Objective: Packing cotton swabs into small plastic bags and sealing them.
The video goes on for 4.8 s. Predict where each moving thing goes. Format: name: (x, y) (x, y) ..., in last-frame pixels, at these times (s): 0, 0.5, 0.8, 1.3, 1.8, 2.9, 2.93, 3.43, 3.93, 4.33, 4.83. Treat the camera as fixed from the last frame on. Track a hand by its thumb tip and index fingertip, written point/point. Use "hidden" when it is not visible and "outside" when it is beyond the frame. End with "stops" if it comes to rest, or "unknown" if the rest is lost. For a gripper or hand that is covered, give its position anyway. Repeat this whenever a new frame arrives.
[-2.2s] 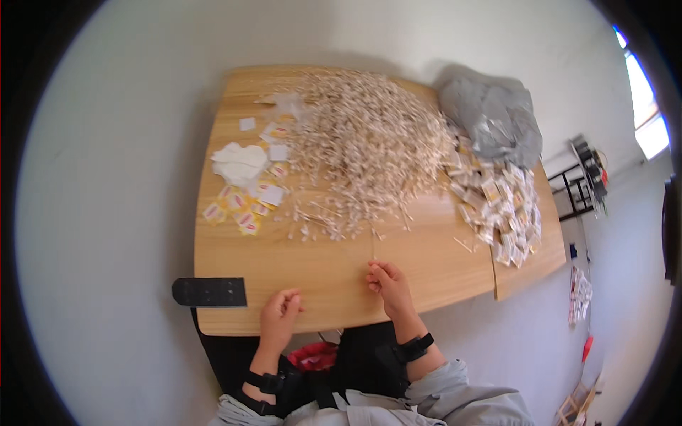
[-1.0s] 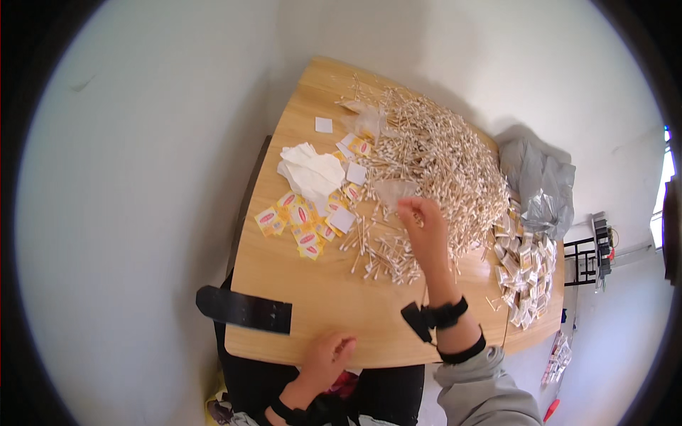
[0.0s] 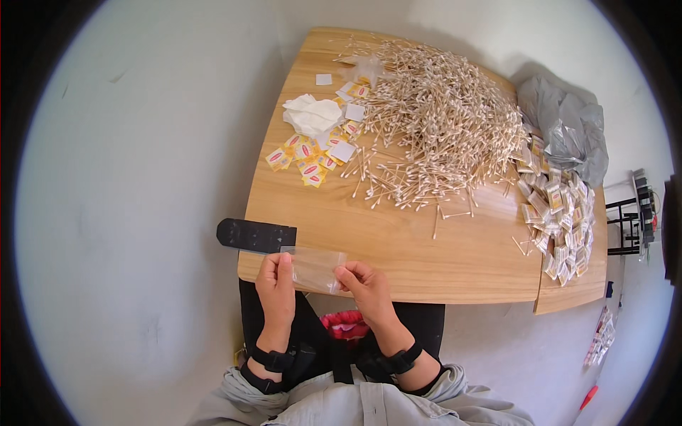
small clear plastic bag: (315, 269) (314, 276) (322, 283) (326, 285) (242, 262) (234, 235) (236, 236) stops
small bunch of cotton swabs: (369, 179) (369, 179) (369, 179) (369, 179) (369, 179) (369, 179) (369, 179) (369, 179) (376, 189) (390, 207) (360, 214)
left hand: (285, 256)/(290, 264) (288, 258)/(284, 256) (330, 295)/(326, 252) (330, 305)/(326, 262) (259, 275)/(242, 245) (232, 251)/(237, 220) (236, 252)/(241, 221) (285, 260)/(275, 228) (381, 211)/(367, 163) (387, 223)/(394, 198) (339, 227)/(326, 194)
right hand: (340, 268)/(335, 271) (335, 276)/(336, 279) (332, 278)/(333, 281) (333, 278)/(332, 281) (343, 274)/(341, 269) (340, 271)/(337, 269) (339, 272)/(336, 270) (384, 221)/(402, 197) (397, 219)/(401, 206) (402, 219)/(409, 203) (381, 225)/(386, 207)

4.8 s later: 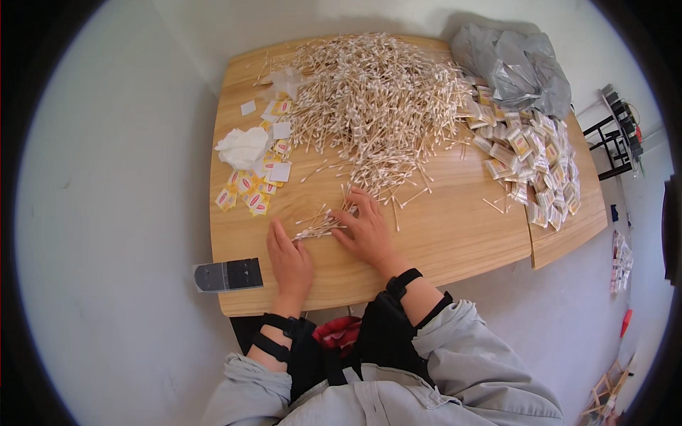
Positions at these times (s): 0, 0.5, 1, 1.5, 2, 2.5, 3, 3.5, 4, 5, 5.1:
small bunch of cotton swabs: (319, 225) (326, 221) (334, 228) (338, 237) (337, 234) (326, 235) (336, 235) (334, 239) (324, 243) (324, 257) (325, 256)
left hand: (300, 244)/(276, 218) (337, 238)/(313, 206) (332, 263)/(320, 235) (343, 247)/(326, 222) (332, 251)/(328, 225) (347, 255)/(326, 225) (347, 254)/(323, 227) (331, 249)/(323, 228) (327, 251)/(330, 238) (350, 287)/(323, 249) (349, 287)/(325, 249)
right hand: (338, 232)/(335, 213) (344, 222)/(347, 214) (359, 205)/(366, 189) (343, 226)/(341, 219) (358, 209)/(358, 205) (354, 212)/(354, 199) (371, 225)/(365, 211) (359, 237)/(356, 228) (365, 234)/(362, 225) (348, 263)/(347, 249) (345, 267)/(346, 254)

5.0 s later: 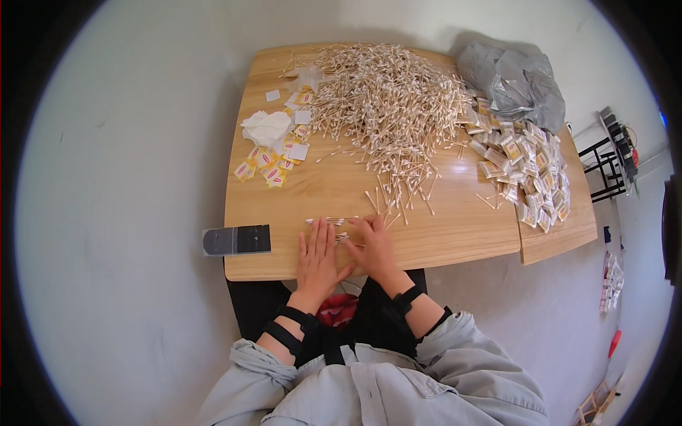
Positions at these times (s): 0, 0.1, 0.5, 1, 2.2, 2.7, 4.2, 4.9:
left hand: (350, 265)/(330, 225) (350, 265)/(331, 224) (350, 265)/(332, 224) (350, 263)/(328, 224) (353, 254)/(336, 214) (352, 254)/(328, 208) (290, 421)/(285, 409) outside
right hand: (352, 239)/(352, 225) (348, 244)/(350, 230) (348, 244)/(350, 237) (348, 235)/(351, 229) (356, 230)/(359, 215) (360, 246)/(362, 239) (413, 404)/(400, 393) (433, 401)/(431, 391)

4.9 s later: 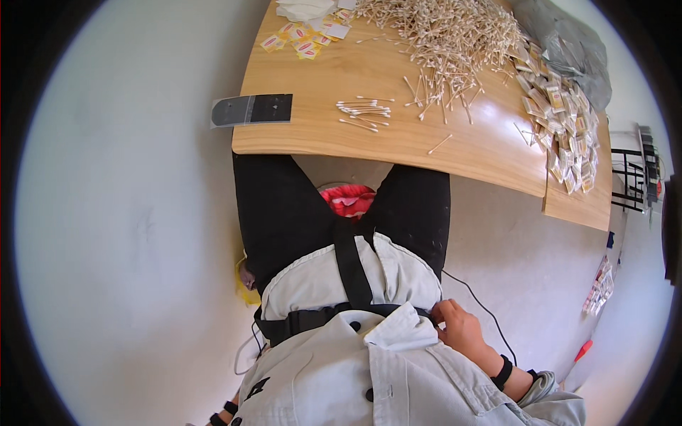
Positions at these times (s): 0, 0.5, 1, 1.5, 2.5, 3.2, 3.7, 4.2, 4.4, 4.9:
left hand: (271, 357)/(264, 352) (256, 361)/(250, 356) (250, 361)/(243, 355) (286, 287)/(296, 259) (312, 287)/(323, 265) (374, 151)/(362, 103) (371, 138)/(354, 98) (371, 138)/(354, 99) unknown
right hand: (433, 328)/(434, 315) (416, 341)/(421, 329) (434, 364)/(434, 350) (417, 280)/(411, 266) (434, 308)/(434, 283) (377, 122)/(381, 105) (375, 114)/(380, 112) (373, 103)/(372, 97) (381, 120)/(384, 113) (375, 119)/(380, 115)

